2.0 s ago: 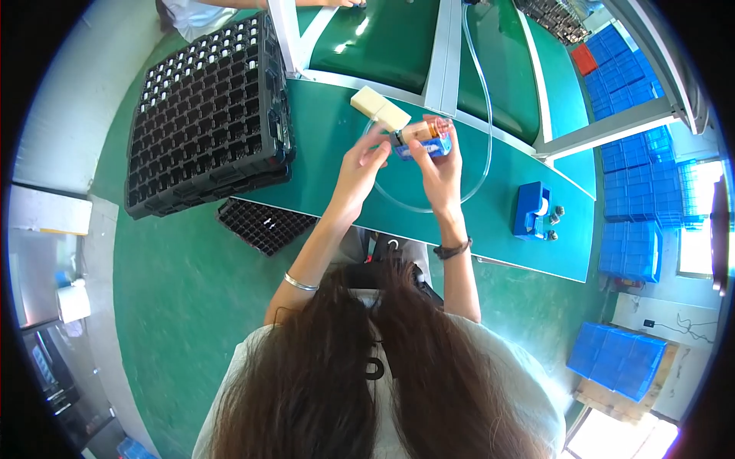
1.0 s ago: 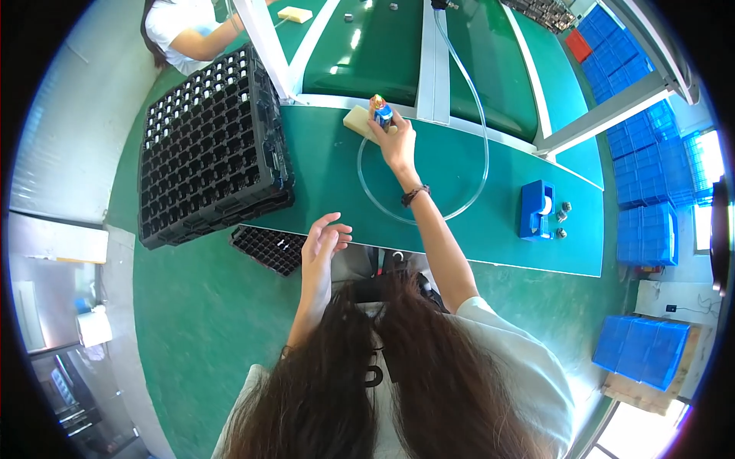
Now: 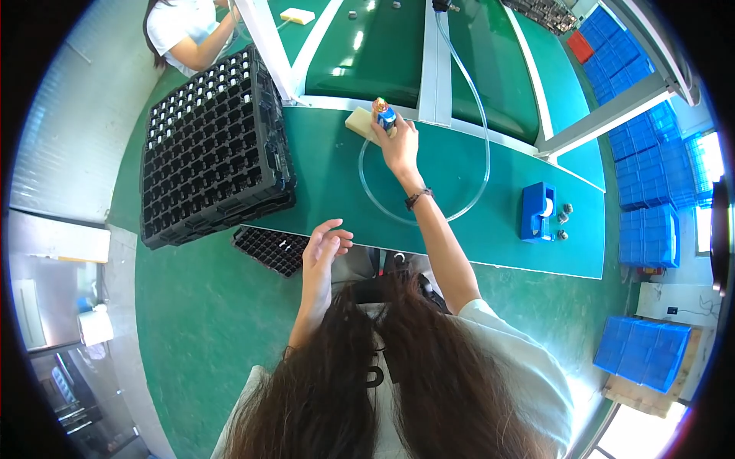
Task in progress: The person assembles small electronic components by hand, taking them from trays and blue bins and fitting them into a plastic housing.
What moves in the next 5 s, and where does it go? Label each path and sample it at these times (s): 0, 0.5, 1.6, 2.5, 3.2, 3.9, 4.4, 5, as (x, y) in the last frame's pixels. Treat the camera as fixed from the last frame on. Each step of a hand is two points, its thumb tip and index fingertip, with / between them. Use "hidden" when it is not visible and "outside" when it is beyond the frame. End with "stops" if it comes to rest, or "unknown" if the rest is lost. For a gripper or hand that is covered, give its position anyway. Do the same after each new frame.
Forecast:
blue and beige handheld socket tool: (385, 115) (378, 41) (384, 29) (410, 163) (400, 187) (406, 191) stops
small grey pronged plug: hidden hidden (165, 132) (343, 188) (367, 202) (378, 202) (369, 206) (381, 206)
left hand: (336, 237)/(340, 222) (308, 248)/(315, 235) (164, 130)/(160, 135) (331, 173)/(348, 175) (372, 215)/(367, 193) (373, 210)/(373, 193) (360, 206)/(367, 192) (371, 212)/(373, 196)
right hand: (374, 125)/(389, 116) (366, 48)/(376, 39) (371, 33)/(385, 21) (417, 161)/(406, 149) (400, 191)/(395, 179) (413, 192)/(404, 180) (415, 189)/(402, 181) (412, 195)/(405, 185)

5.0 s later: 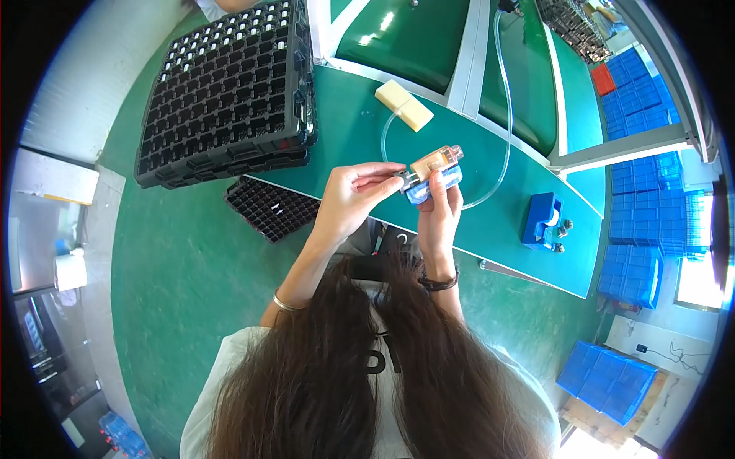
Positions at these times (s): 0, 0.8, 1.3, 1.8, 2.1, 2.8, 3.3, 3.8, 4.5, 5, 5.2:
blue and beige handheld socket tool: (434, 173) (440, 129) (418, 95) (410, 88) (407, 85) (415, 92) (415, 92) (410, 88) (405, 17) (411, 13) (414, 10)
small grey pronged plug: (408, 179) (416, 129) hidden hidden hidden hidden hidden hidden hidden hidden hidden
left hand: (397, 182)/(400, 167) (410, 137)/(406, 124) (363, 144)/(364, 133) (352, 180)/(359, 167) (356, 187)/(361, 172) (360, 192)/(364, 176) (359, 192)/(370, 187) (346, 190)/(357, 186) (215, 176)/(225, 170) (157, 79)/(153, 77) (167, 78)/(160, 79)
right hand: (438, 175)/(431, 164) (436, 129)/(436, 117) (405, 102)/(421, 96) (397, 95)/(414, 93) (394, 92)/(411, 83) (401, 99)/(419, 95) (400, 100)/(419, 95) (396, 97)/(416, 87) (392, 18)/(407, 14) (397, 13)/(413, 6) (403, 8)/outside

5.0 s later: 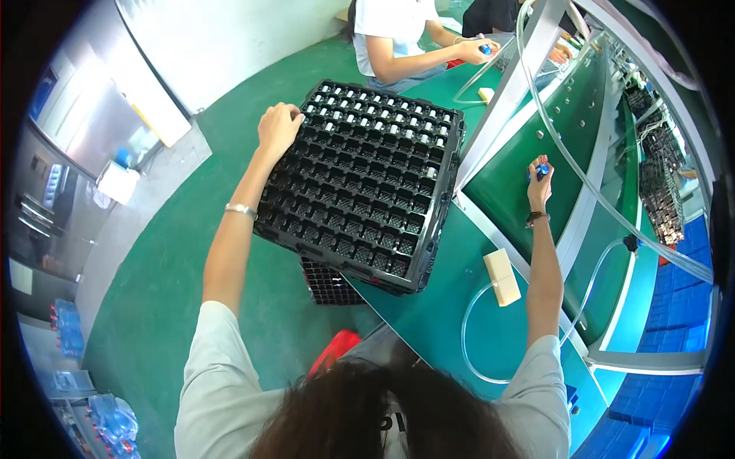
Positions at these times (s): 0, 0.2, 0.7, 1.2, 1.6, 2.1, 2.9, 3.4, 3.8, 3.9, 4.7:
blue and beige handheld socket tool: (542, 170) (548, 173) (559, 237) (550, 317) (513, 352) (500, 362) (518, 334) (524, 276) (520, 270) stops
small grey pronged plug: hidden hidden hidden (378, 175) (480, 345) (484, 364) (503, 329) hidden hidden hidden hidden
small grey pronged plug: (432, 173) (432, 173) (432, 173) (432, 173) (432, 173) (432, 173) (432, 173) (432, 173) (429, 165) (424, 160) (418, 154)
left hand: (298, 115)/(295, 109) (306, 116)/(299, 113) (299, 114)/(296, 103) (371, 184)/(379, 175) (469, 327)/(481, 323) (475, 360)/(482, 341) (492, 322)/(496, 304) (430, 232)/(439, 228) (433, 163)/(423, 157) (429, 161)/(422, 156) (417, 156)/(412, 149)
right hand: (532, 165)/(546, 163) (540, 167)/(556, 163) (554, 232)/(565, 226) (562, 318)/(554, 297) (516, 355)/(528, 335) (500, 365)/(512, 347) (514, 332)/(527, 315) (511, 274)/(526, 268) (506, 272)/(524, 268) (505, 272)/(524, 268) (502, 274)/(520, 275)

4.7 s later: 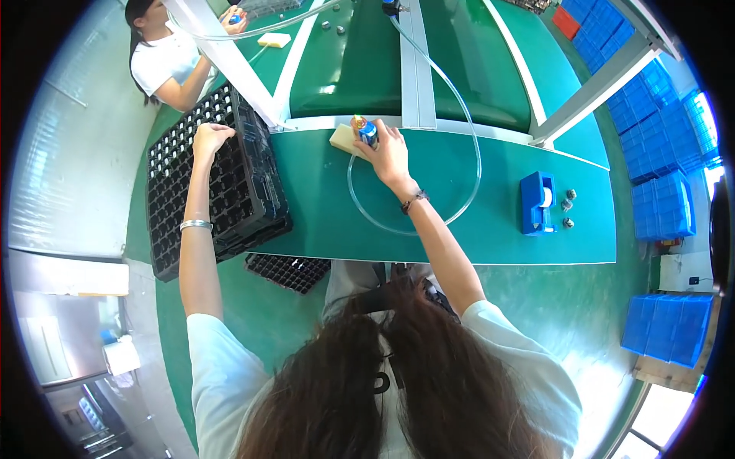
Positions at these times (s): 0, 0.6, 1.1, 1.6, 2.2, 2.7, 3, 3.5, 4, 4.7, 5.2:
blue and beige handheld socket tool: (365, 131) (366, 128) (366, 92) (342, 51) (359, 52) (361, 147) (368, 154) (375, 155) (379, 162) (375, 124) (370, 130)
small grey pronged plug: (230, 132) (226, 131) (335, 217) (325, 227) (327, 190) (337, 158) (344, 169) (345, 170) (356, 172) hidden hidden
left hand: (231, 133)/(228, 132) (217, 134)/(220, 128) (319, 210)/(335, 205) (313, 221)/(329, 215) (313, 194)/(323, 176) (332, 168)/(333, 150) (341, 180)/(340, 161) (342, 181)/(342, 163) (354, 185)/(353, 165) (332, 200)/(330, 184) (319, 240)/(325, 225)
right hand: (357, 143)/(374, 131) (354, 141)/(370, 127) (349, 99)/(361, 88) (332, 57)/(344, 42) (349, 51)/(354, 48) (358, 139)/(356, 126) (366, 147)/(361, 139) (372, 149)/(369, 141) (372, 161)/(373, 149) (360, 135)/(372, 120) (355, 142)/(376, 125)

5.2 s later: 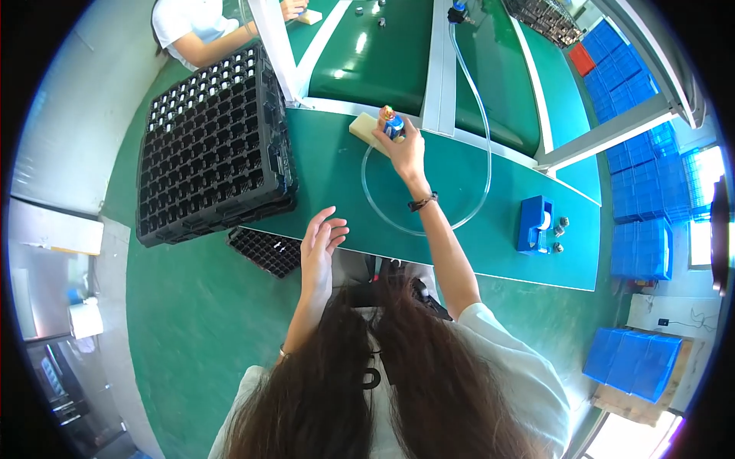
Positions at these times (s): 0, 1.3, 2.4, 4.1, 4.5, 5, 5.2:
blue and beige handheld socket tool: (392, 123) (387, 123) (388, 125) (392, 36) (395, 94) (394, 171) (396, 177)
small grey pronged plug: hidden hidden (220, 82) (327, 226) (331, 171) (362, 184) (365, 186)
left hand: (327, 224)/(333, 209) (212, 92)/(202, 95) (205, 84)/(215, 82) (322, 226)/(347, 211) (315, 169)/(333, 155) (346, 187)/(358, 172) (352, 192)/(361, 174)
right hand: (375, 132)/(398, 120) (374, 132)/(391, 131) (375, 132)/(389, 128) (377, 35)/(391, 29) (393, 84)/(387, 92) (396, 164)/(382, 159) (399, 171)/(384, 164)

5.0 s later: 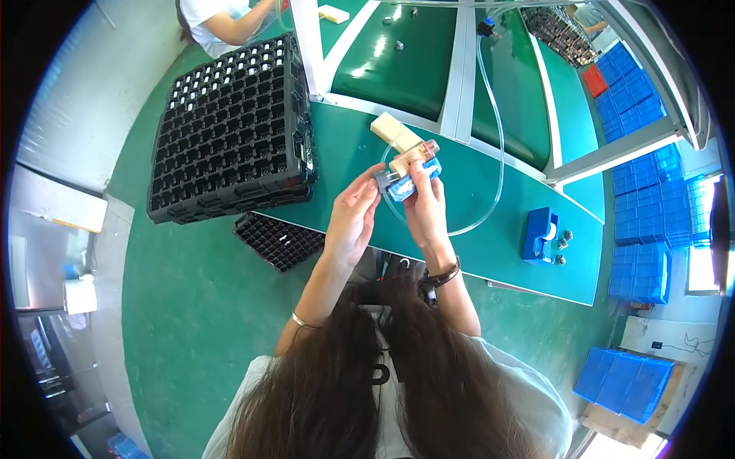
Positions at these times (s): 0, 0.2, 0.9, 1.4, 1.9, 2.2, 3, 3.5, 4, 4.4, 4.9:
blue and beige handheld socket tool: (415, 170) (417, 175) (417, 177) (424, 135) (415, 126) (413, 124) (411, 126) (413, 126) (408, 123) (410, 124) (423, 125)
small grey pronged plug: (384, 179) (387, 182) (389, 185) (404, 139) hidden hidden hidden hidden hidden hidden hidden
left hand: (369, 180)/(381, 168) (374, 185)/(383, 170) (378, 187)/(380, 172) (360, 182)/(369, 172) (321, 223)/(329, 215) (304, 231)/(312, 225) (306, 233)/(313, 227) unknown
right hand: (418, 163)/(404, 158) (421, 170)/(406, 162) (412, 176)/(403, 165) (411, 134)/(416, 125) (400, 133)/(417, 121) (402, 130)/(415, 125) (398, 132)/(413, 131) (399, 134)/(417, 137) (393, 131)/(411, 132) (398, 131)/(415, 134) (405, 130)/(414, 124)

